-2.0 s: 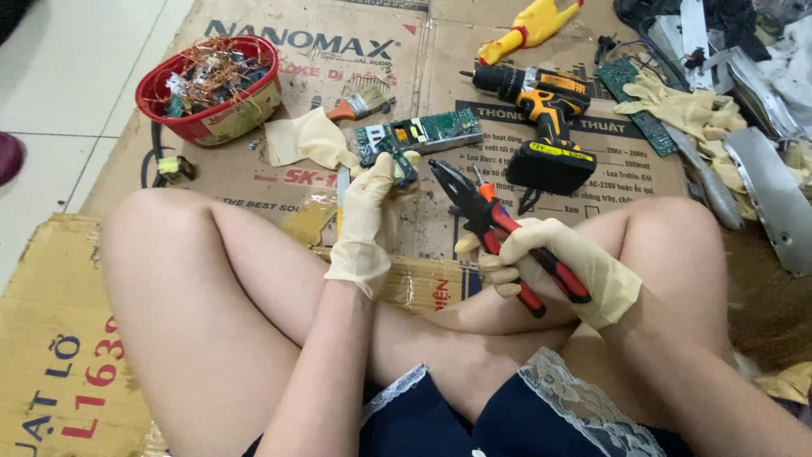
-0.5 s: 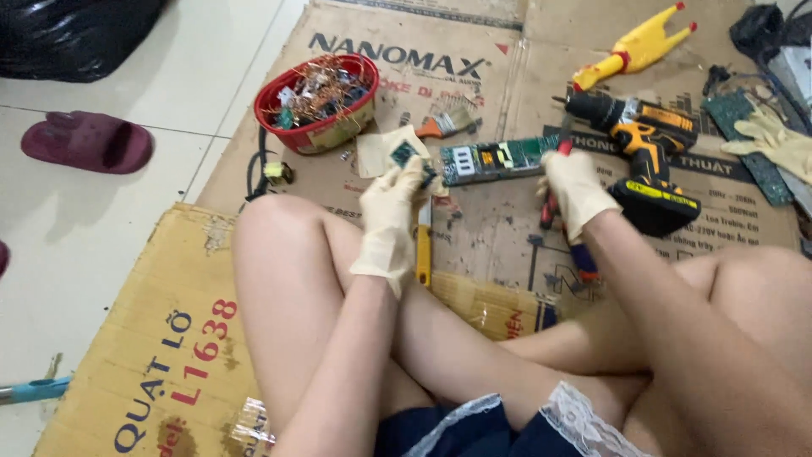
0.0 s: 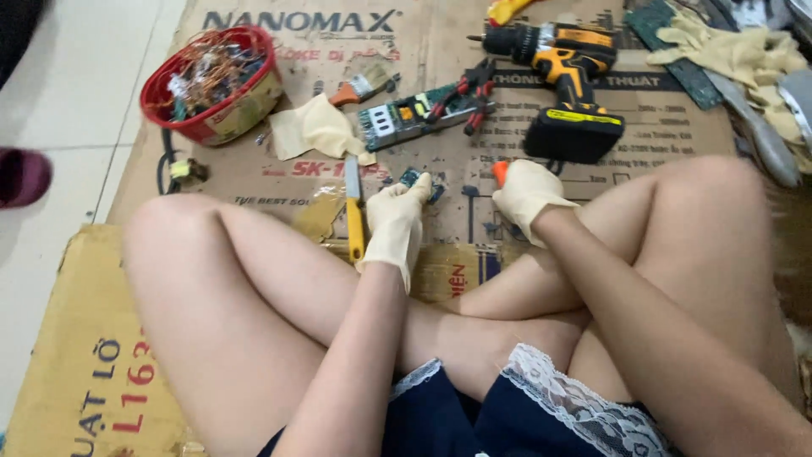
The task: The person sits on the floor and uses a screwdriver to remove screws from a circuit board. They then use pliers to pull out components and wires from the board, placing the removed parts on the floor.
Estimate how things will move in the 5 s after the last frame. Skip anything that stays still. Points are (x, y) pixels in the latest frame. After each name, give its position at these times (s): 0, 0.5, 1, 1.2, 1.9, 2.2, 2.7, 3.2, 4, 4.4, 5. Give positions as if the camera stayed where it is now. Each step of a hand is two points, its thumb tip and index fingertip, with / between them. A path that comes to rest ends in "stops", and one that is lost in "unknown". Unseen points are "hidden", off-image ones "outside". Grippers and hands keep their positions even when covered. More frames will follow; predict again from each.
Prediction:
small green circuit board: (422, 185) (429, 193) (437, 203) (437, 207) (434, 214) (434, 206) (423, 212) (419, 209) (420, 209) (420, 210) (409, 211)
orange and blue screwdriver: (502, 175) (504, 152) (479, 184) (477, 183) (477, 153) (459, 173) (441, 140) (427, 138) (448, 137) (450, 148) (415, 161)
left hand: (428, 179)/(419, 191) (429, 200)/(415, 182) (432, 200)/(425, 200) (433, 200)/(425, 199) (429, 208)/(422, 203) (429, 207)/(423, 202) (422, 215)/(415, 208) (419, 215)/(411, 207) (417, 215)/(408, 205) (417, 215)/(408, 203) (419, 212)/(407, 199)
right hand: (499, 195)/(512, 188) (488, 184)/(488, 183) (475, 216)/(476, 218) (476, 206)/(483, 221) (484, 192)/(483, 197) (471, 206)/(470, 220) (454, 175)/(459, 197) (441, 184)/(445, 186) (473, 183)/(474, 182) (476, 192)/(473, 187) (434, 204)/(429, 195)

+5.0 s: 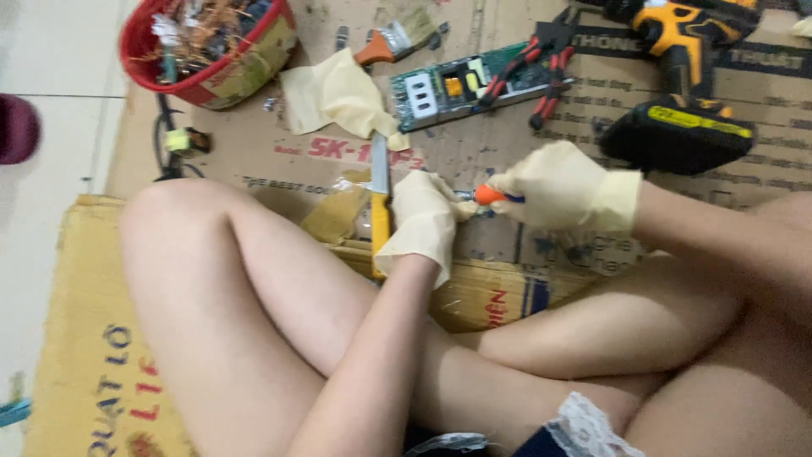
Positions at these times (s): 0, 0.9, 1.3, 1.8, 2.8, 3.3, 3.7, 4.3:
small green circuit board: (467, 199) (496, 199) (496, 199) (496, 199) (496, 199) (496, 183) (490, 176) (484, 180)
orange and blue screwdriver: (492, 194) (593, 185) (539, 241) (498, 279) (780, 151) (557, 198) (534, 214) (544, 218)
left hand: (480, 202)/(466, 184) (542, 193)/(531, 155) (399, 124)/(500, 94) (429, 128)/(476, 92) (657, 310)/(643, 312) (477, 192)/(492, 192) (470, 184)/(482, 182) (461, 188)/(468, 183)
right hand: (502, 205)/(496, 189) (594, 189)/(589, 199) (496, 264)/(508, 267) (469, 318)/(475, 315) outside/(715, 85) (555, 201)/(550, 218) (533, 213)/(527, 216) (553, 215)/(543, 229)

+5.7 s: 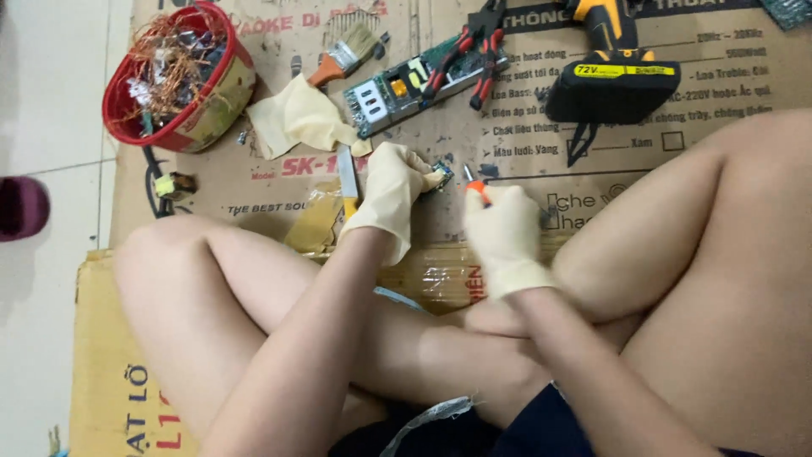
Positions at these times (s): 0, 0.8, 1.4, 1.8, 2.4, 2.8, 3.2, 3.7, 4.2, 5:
small green circuit board: (439, 173) (435, 179) (432, 178) (432, 177) (431, 183) (424, 183) (425, 184) (424, 194) stops
orange and blue screwdriver: (478, 192) (482, 197) (476, 199) (464, 199) (477, 185) (466, 199) (470, 201) (470, 206) (464, 207) (446, 214)
left hand: (439, 186)/(434, 175) (438, 194)/(427, 180) (440, 197)/(423, 182) (441, 197)/(422, 182) (411, 194)/(417, 178) (419, 193)/(409, 187) (419, 201)/(412, 196) (422, 202)/(408, 199) (416, 206)/(408, 200) (414, 206)/(411, 198)
right hand: (472, 190)/(470, 204) (478, 187)/(479, 206) (475, 189)/(470, 201) (453, 212)/(464, 215) (475, 183)/(473, 202) (467, 199)/(466, 212) (468, 193)/(467, 215) (465, 197)/(468, 219) (464, 198)/(464, 220) (440, 223)/(449, 238)

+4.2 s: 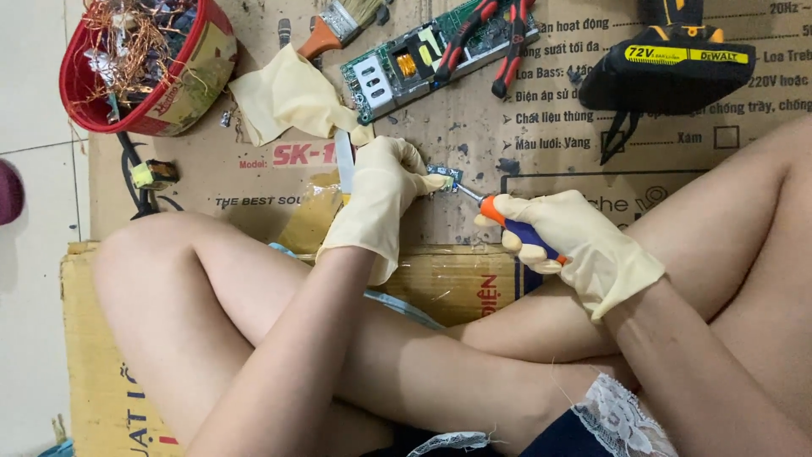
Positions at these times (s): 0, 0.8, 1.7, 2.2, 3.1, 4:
small green circuit board: (441, 178) (447, 179) (439, 184) (438, 184) (448, 187) (406, 173)
red and black pliers: (494, 30) (494, 30) (494, 30) (494, 30) (494, 30) outside
orange and blue screwdriver: (497, 211) (474, 214) (493, 208) (485, 207) (574, 184) (507, 347)
left hand: (435, 189)/(426, 182) (433, 189)/(430, 180) (424, 199)/(425, 195) (428, 201)/(423, 185) (446, 198)/(443, 171) (419, 168)/(408, 166)
right hand: (496, 196)/(494, 220) (465, 220)/(475, 235) (499, 209)/(500, 197) (493, 207)/(496, 202) (555, 178)/(563, 148) (517, 35)/(517, 72)

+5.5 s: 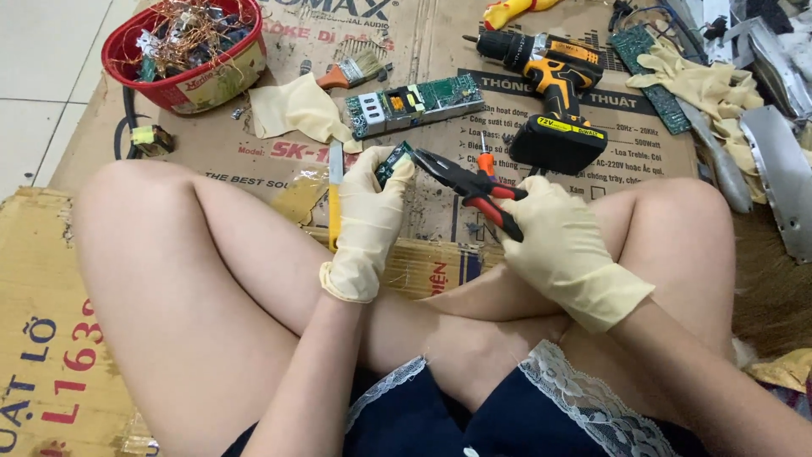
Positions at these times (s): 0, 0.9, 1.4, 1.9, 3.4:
small green circuit board: (395, 164) (421, 192) (418, 187) (420, 186) (430, 192)
red and black pliers: (476, 190) (448, 168) stops
orange and blue screwdriver: (486, 163) (491, 159) (475, 137) (444, 151) (422, 137)
left hand: (411, 161)/(407, 154) (425, 193)/(402, 178) (423, 192)/(411, 199) (428, 196)/(415, 201) (440, 202)/(425, 206)
right hand: (498, 228)/(503, 215) (483, 171)/(507, 179) (477, 164)/(476, 158) (467, 166)/(472, 175) (450, 155)/(467, 173)

